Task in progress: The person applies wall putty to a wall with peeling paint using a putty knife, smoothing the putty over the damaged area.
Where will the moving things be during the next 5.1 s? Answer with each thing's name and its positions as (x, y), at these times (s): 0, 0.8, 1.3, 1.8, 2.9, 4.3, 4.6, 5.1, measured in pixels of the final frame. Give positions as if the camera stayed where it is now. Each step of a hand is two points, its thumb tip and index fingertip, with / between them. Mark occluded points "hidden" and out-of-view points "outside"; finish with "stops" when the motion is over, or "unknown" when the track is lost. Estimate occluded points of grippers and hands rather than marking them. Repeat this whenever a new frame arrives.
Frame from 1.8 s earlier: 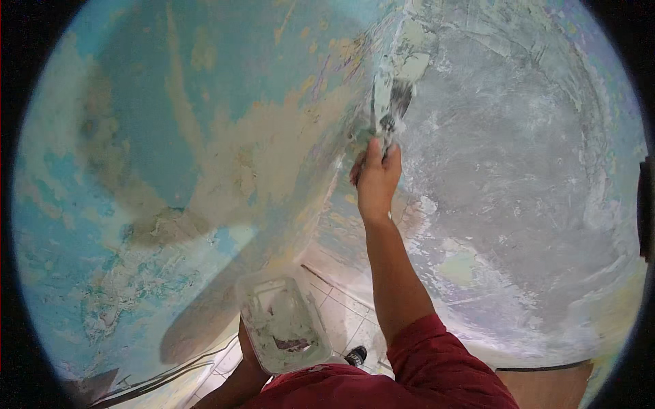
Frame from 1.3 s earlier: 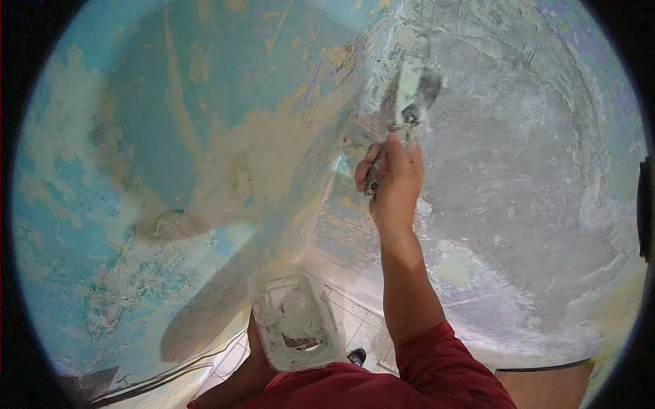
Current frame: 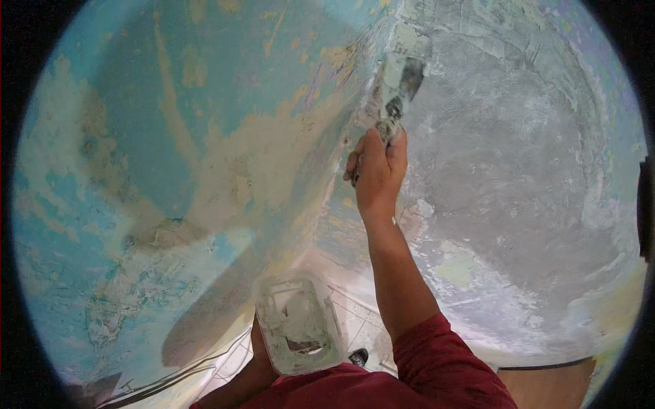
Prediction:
metal putty knife: (392, 110) (370, 174) (426, 91) (458, 102) (453, 153) (416, 75) (404, 24) (364, 79)
clear plastic tub of putty: (298, 323) (303, 323) (315, 322) (318, 322) (329, 322) (354, 320) stops
left hand: (257, 302)/(301, 294) (262, 301)/(304, 294) (273, 298)/(323, 294) (275, 297)/(324, 293) (291, 300)/(339, 294) (315, 301)/(356, 294) (318, 302)/(361, 294) (318, 303)/(362, 294)
right hand: (372, 136)/(370, 137) (372, 193)/(369, 194) (458, 120)/(452, 93) (490, 136)/(476, 110) (496, 188)/(485, 158) (464, 53)/(456, 46) (457, 49)/(461, 45) (433, 61)/(437, 56)

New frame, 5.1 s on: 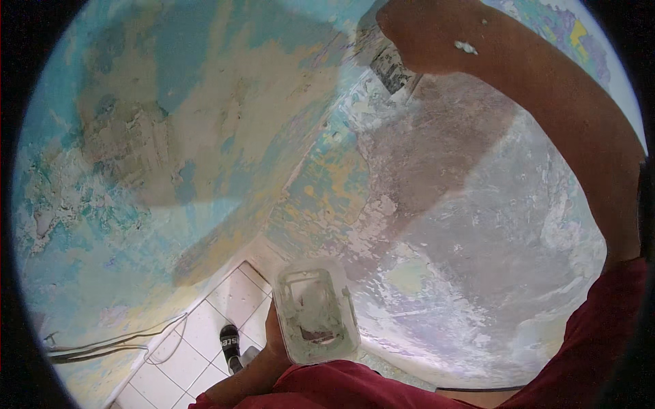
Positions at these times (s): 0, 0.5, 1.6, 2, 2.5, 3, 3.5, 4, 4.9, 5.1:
metal putty knife: (391, 63) (412, 45) (509, 166) (525, 200) (452, 350) (481, 395) outside outside outside outside
clear plastic tub of putty: (314, 311) hidden (304, 315) (301, 314) (350, 335) (404, 344) (410, 367) outside outside outside
right hand: (455, 65)/(455, 63) (434, 68)/(431, 65) (388, 116)/(394, 105) (538, 236)/(536, 225) (437, 374)/(432, 370) (471, 399)/(474, 395) outside outside outside outside

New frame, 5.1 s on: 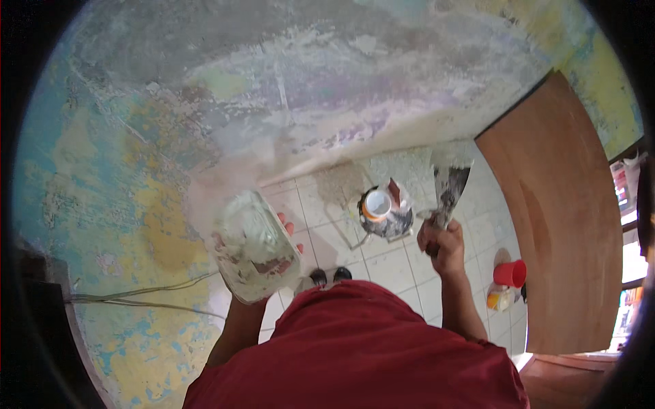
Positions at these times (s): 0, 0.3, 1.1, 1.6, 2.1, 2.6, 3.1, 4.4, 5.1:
metal putty knife: (447, 199) (460, 210) (512, 179) (532, 145) (533, 127) (526, 87) (516, 47) (497, 31) (499, 23)
clear plastic tub of putty: (251, 243) (288, 235) (423, 189) (494, 142) (500, 118) (482, 81) (479, 52) stops
left hand: (212, 237)/(258, 211) (242, 228)/(297, 200) (401, 186)/(425, 168) (482, 137)/(487, 122) (489, 113)/(496, 104) (472, 71)/(477, 69) (470, 44)/(475, 44) (468, 43)/(473, 45) (464, 45)/(473, 47)
right hand: (429, 233)/(427, 226) (447, 240)/(439, 226) (506, 199)/(502, 195) (531, 162)/(529, 161) (536, 141)/(529, 140) (533, 95)/(524, 100) (521, 56)/(512, 51) (500, 42)/(499, 37) (504, 36)/(502, 31)

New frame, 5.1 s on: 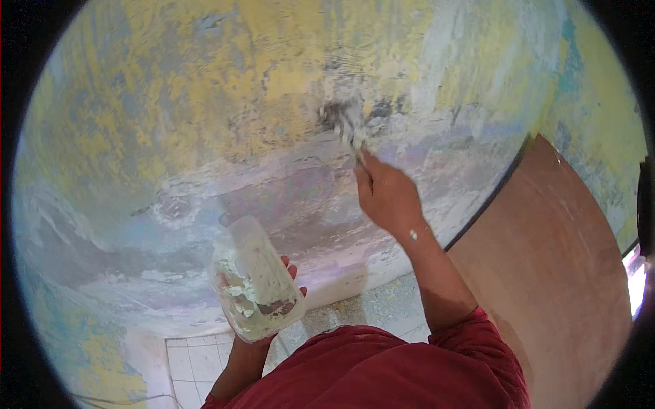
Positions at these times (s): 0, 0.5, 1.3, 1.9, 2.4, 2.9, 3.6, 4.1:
metal putty knife: (352, 135) (429, 152) (441, 105) (447, 140) (438, 152) (449, 144) (440, 176) (475, 139)
clear plastic tub of putty: (256, 280) (276, 278) (329, 268) (340, 255) (377, 252) (376, 242) (369, 245) (363, 247)
left hand: (219, 276)/(265, 251) (236, 273)/(283, 250) (291, 266)/(333, 245) (302, 254)/(343, 233) (342, 252)/(378, 226) (339, 240)/(378, 216) unknown
right hand: (363, 169)/(368, 151) (424, 174)/(429, 160) (439, 133)/(441, 118) (447, 163)/(449, 149) (440, 173)/(440, 161) (452, 169)/(453, 156) (441, 193)/(444, 181) (477, 162)/(477, 151)

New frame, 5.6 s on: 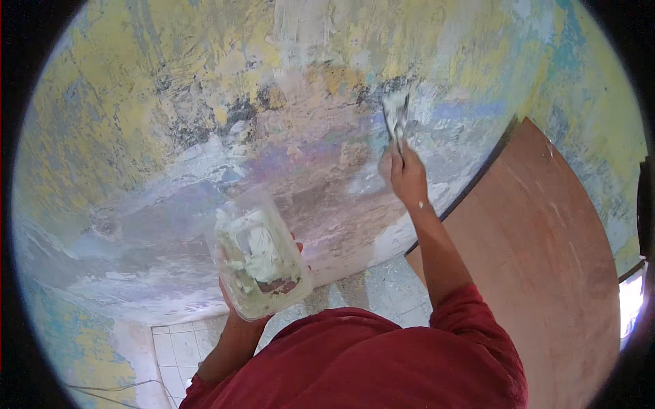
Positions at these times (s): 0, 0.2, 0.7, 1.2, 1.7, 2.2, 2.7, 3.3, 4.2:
metal putty knife: (397, 125) (394, 179) (436, 115) (383, 172) (439, 156) (415, 145) (470, 127) (409, 172) (425, 121)
clear plastic tub of putty: (261, 256) (264, 253) (273, 251) (272, 241) (270, 250) (282, 243) (292, 249) (273, 253) (277, 246)
left hand: (214, 253)/(265, 229) (216, 245)/(272, 221) (231, 242)/(283, 223) (229, 232)/(278, 216) (229, 243)/(280, 226) (243, 233)/(294, 219) (250, 239)/(305, 223) (234, 241)/(286, 225) (239, 239)/(289, 225)
right hand: (395, 157)/(400, 143) (401, 200)/(404, 187) (422, 141)/(436, 122) (375, 204)/(385, 178) (440, 169)/(434, 185) (416, 154)/(412, 170) (465, 156)/(470, 143) (411, 192)/(416, 184) (416, 159)/(424, 143)

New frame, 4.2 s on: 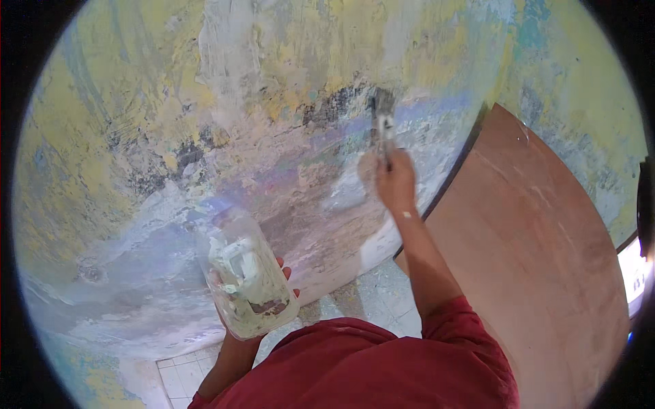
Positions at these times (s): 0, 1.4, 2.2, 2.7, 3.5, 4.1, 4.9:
metal putty knife: (385, 126) (405, 161) (413, 158) (403, 140) (409, 111) (366, 197) (279, 276)
clear plastic tub of putty: (249, 276) (251, 283) (280, 269) (270, 275) (266, 274) (271, 248) (260, 257)
left hand: (211, 274)/(258, 254) (212, 282)/(257, 258) (241, 267)/(283, 243) (229, 274)/(274, 249) (225, 271)/(273, 249) (220, 246)/(264, 220) (216, 262)/(255, 231)
right hand: (381, 166)/(387, 149) (406, 187)/(412, 171) (416, 176)/(418, 162) (403, 166)/(407, 151) (402, 136)/(407, 123) (392, 232)/(380, 192) (330, 288)/(303, 273)

